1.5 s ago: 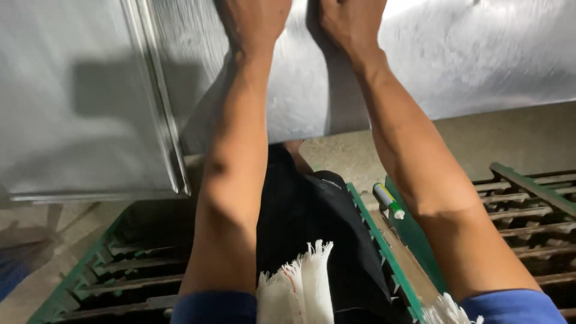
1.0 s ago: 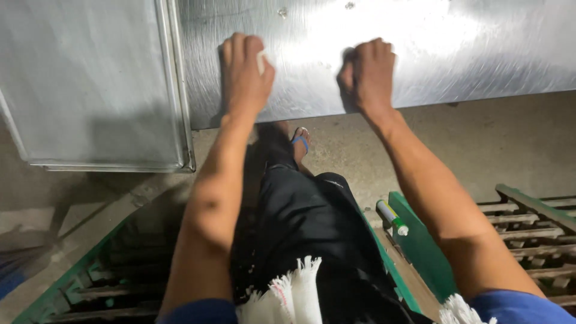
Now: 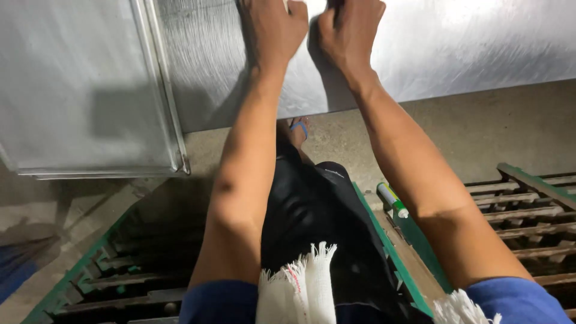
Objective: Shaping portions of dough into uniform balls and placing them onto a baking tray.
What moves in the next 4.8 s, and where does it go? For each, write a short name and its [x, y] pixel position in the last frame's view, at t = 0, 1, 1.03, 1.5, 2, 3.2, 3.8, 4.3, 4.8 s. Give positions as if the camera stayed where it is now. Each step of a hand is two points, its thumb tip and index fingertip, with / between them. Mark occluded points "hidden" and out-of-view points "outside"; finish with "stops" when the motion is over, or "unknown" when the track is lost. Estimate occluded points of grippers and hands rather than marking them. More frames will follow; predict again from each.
dough ball: [206, 11] outside outside [262, 54] [202, 58] [223, 23] [205, 30] outside outside
dough ball: [342, 7] outside outside [354, 40] [402, 8] outside [333, 11] outside [265, 37]
right hand: [335, 12]/[342, 3] outside outside [341, 50]/[348, 29] [391, 12]/outside outside [322, 37]/outside outside [254, 32]/[262, 18]

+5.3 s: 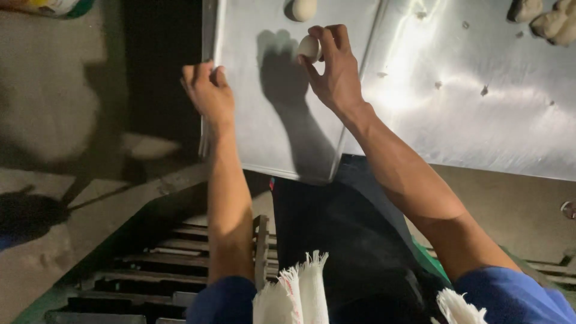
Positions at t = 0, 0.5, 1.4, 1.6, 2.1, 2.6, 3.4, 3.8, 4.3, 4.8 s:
metal baking tray: [288, 72] [290, 68] [291, 59] [270, 94] stops
dough ball: [310, 48] [296, 52] [262, 71] stops
dough ball: [527, 9] [527, 9] [527, 9] [527, 9] [527, 9] [484, 36] [433, 181] [380, 150] [357, 117] [359, 116]
dough ball: hidden hidden hidden hidden hidden [512, 35] [486, 208] [461, 167] [457, 102] [455, 97]
left hand: [220, 68]/[213, 64] [224, 69]/[214, 67] [225, 87]/[220, 73] [373, 239]/[371, 221] [527, 250]/[535, 238] [426, 202]/[421, 191] [426, 180]/[424, 177] [384, 149]/[377, 140] [369, 122]/[356, 112] [372, 122]/[359, 110]
right hand: [301, 59]/[312, 31] [294, 67]/[291, 39] [452, 127]/[450, 123] [496, 108]/[496, 102] unknown

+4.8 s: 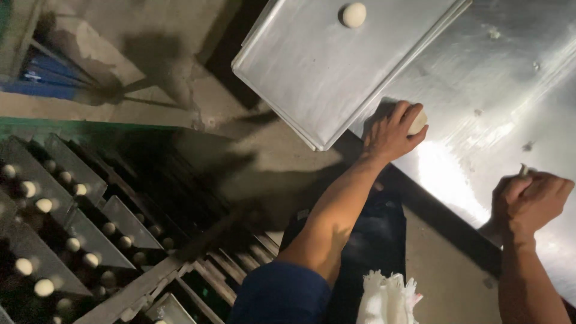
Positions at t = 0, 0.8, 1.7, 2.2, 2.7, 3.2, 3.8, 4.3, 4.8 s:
dough ball: [415, 121] [434, 112] [547, 136] [482, 164] [467, 133] [552, 133] [468, 137] [494, 118] [556, 145]
dough ball: [527, 178] [530, 180] [574, 176] [528, 219] outside [549, 176] [547, 218] outside [571, 171]
left hand: [425, 128]/[420, 107] [432, 120]/[433, 106] [538, 130]/[533, 120] [465, 165]/[476, 158] [457, 126]/[468, 120] [540, 128]/[535, 122] [454, 136]/[464, 128] [482, 110]/[495, 103] [541, 139]/[540, 131]
right hand: [528, 190]/[531, 184] [527, 187]/[542, 182] [568, 170]/outside [516, 212]/[527, 207] [571, 230]/outside [532, 175]/[552, 170] [533, 216]/[541, 212] [573, 218]/outside [551, 174]/[573, 166]

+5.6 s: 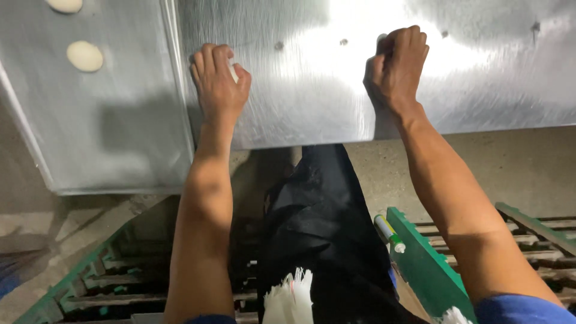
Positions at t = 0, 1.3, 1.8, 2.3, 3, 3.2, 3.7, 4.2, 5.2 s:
dough ball: [229, 71] [239, 68] [269, 61] [254, 89] [239, 105] [228, 101] [82, 120] [77, 95] [85, 124]
dough ball: [389, 47] [386, 49] [352, 46] [326, 85] [314, 93] [301, 92] [286, 85] [100, 138] [44, 85]
left hand: [236, 66]/[230, 53] [249, 66]/[241, 52] [276, 52]/[266, 37] [261, 87]/[257, 76] [259, 108]/[238, 84] [247, 105]/[229, 88] [109, 111]/[77, 109] [103, 99]/[69, 89] [114, 131]/[85, 111]
right hand: [382, 57]/[389, 45] [386, 58]/[383, 49] [353, 57]/[355, 46] [330, 84]/[331, 72] [311, 98]/[315, 80] [313, 101]/[313, 77] [293, 83]/[308, 70] [140, 134]/[141, 115] [100, 95]/[76, 68]

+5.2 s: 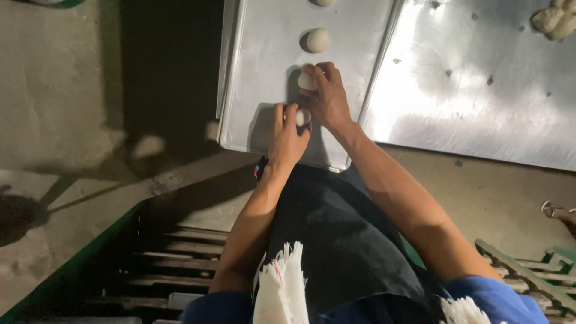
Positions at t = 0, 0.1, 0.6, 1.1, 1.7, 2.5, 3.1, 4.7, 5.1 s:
dough ball: [301, 117] [301, 118] [268, 80] stops
dough ball: [308, 81] [305, 81] [270, 38] stops
dough ball: hidden hidden hidden hidden hidden [535, 47] [423, 76] [390, 80] [399, 83]
dough ball: hidden hidden hidden hidden outside [532, 111] [518, 77] hidden hidden
left hand: [307, 127]/[298, 105] [307, 125]/[297, 104] [308, 159]/[303, 137] [466, 308]/[460, 299] [465, 189]/[463, 182] [527, 57]/[537, 43] [435, 70]/[431, 62] [404, 73]/[400, 60] [406, 74]/[403, 66]
right hand: [305, 93]/[306, 67] [304, 91]/[305, 66] [438, 112]/[438, 107] outside [554, 57]/outside [549, 111]/[538, 103] [501, 76]/[510, 71] unknown

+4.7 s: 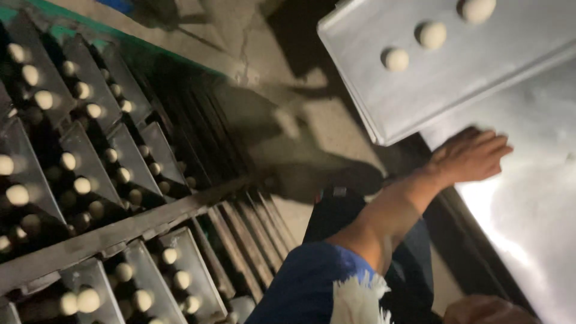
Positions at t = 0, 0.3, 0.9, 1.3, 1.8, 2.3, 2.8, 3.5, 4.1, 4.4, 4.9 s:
dough ball: [481, 155] [485, 164] [492, 146] [510, 176] outside outside [547, 204] outside outside [548, 189] outside
left hand: [499, 162]/[508, 146] [499, 162]/[505, 153] [507, 155]/[512, 145] [516, 185]/[523, 172] outside outside [553, 207]/[567, 204] outside outside [549, 194]/[569, 189] outside

